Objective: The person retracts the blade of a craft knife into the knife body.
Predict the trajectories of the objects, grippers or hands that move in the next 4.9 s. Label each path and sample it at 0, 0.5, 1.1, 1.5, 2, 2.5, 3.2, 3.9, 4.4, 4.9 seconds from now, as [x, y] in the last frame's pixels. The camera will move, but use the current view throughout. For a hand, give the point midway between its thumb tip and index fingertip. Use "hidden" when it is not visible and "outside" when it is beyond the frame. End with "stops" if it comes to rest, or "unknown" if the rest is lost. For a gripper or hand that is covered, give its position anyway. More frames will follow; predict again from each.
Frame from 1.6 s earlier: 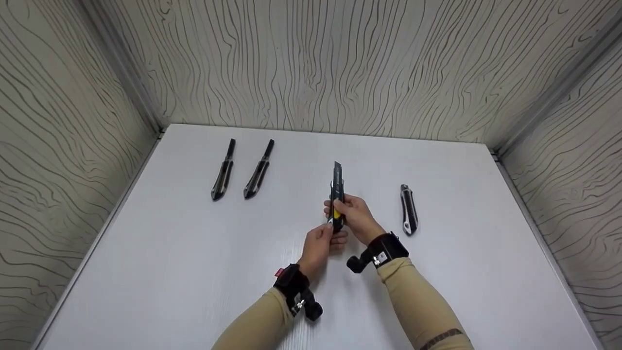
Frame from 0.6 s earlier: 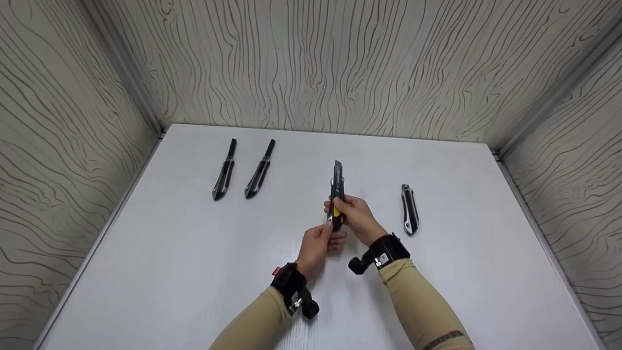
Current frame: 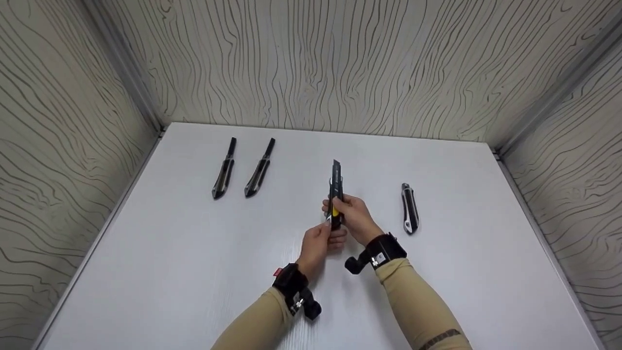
black craft knife with yellow slider: [335, 195] [336, 196] [337, 196] [336, 197] [337, 196] [337, 196] [337, 197] [356, 200] [378, 201] [389, 203]
left hand: [343, 233] [344, 233] [344, 232] [342, 232] [343, 231] [344, 230] [344, 232] [363, 236] [384, 236] [389, 238]
right hand: [339, 207] [340, 208] [340, 209] [339, 210] [340, 208] [340, 208] [340, 211] [359, 215] [384, 214] [396, 215]

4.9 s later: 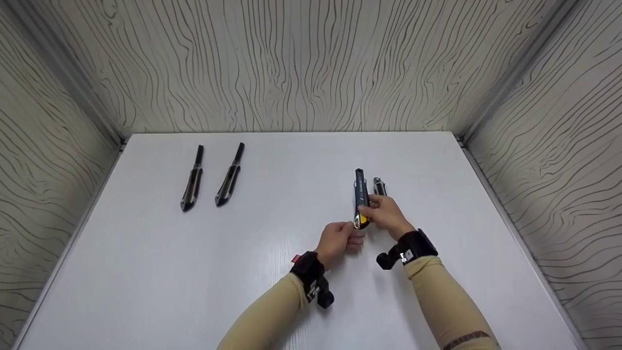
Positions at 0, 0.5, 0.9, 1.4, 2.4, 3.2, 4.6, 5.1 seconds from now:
silver and black craft knife: [229, 183] [229, 183] [229, 183] [229, 183] [229, 183] [230, 179] [243, 173] [267, 180]
left hand: [363, 234] [345, 231] [336, 231] [332, 231] [268, 203] [235, 206] [248, 195] [271, 204]
right hand: [369, 210] [366, 216] [365, 216] [369, 220] [317, 204] [287, 217] [294, 214] [305, 213]

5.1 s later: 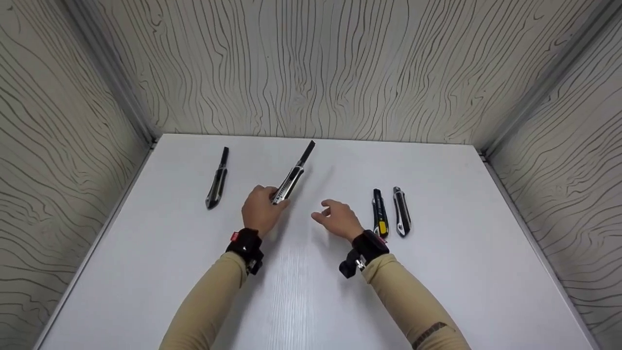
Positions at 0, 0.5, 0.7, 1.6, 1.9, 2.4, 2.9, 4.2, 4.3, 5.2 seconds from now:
silver and black craft knife: [290, 183] [318, 202] [324, 207] [335, 210] [337, 213] stops
left hand: [292, 206] [318, 224] [325, 229] [338, 236] [336, 233] [344, 246] stops
right hand: [325, 217] [335, 208] [339, 208] [343, 204] [344, 206] [343, 206] [339, 206] stops

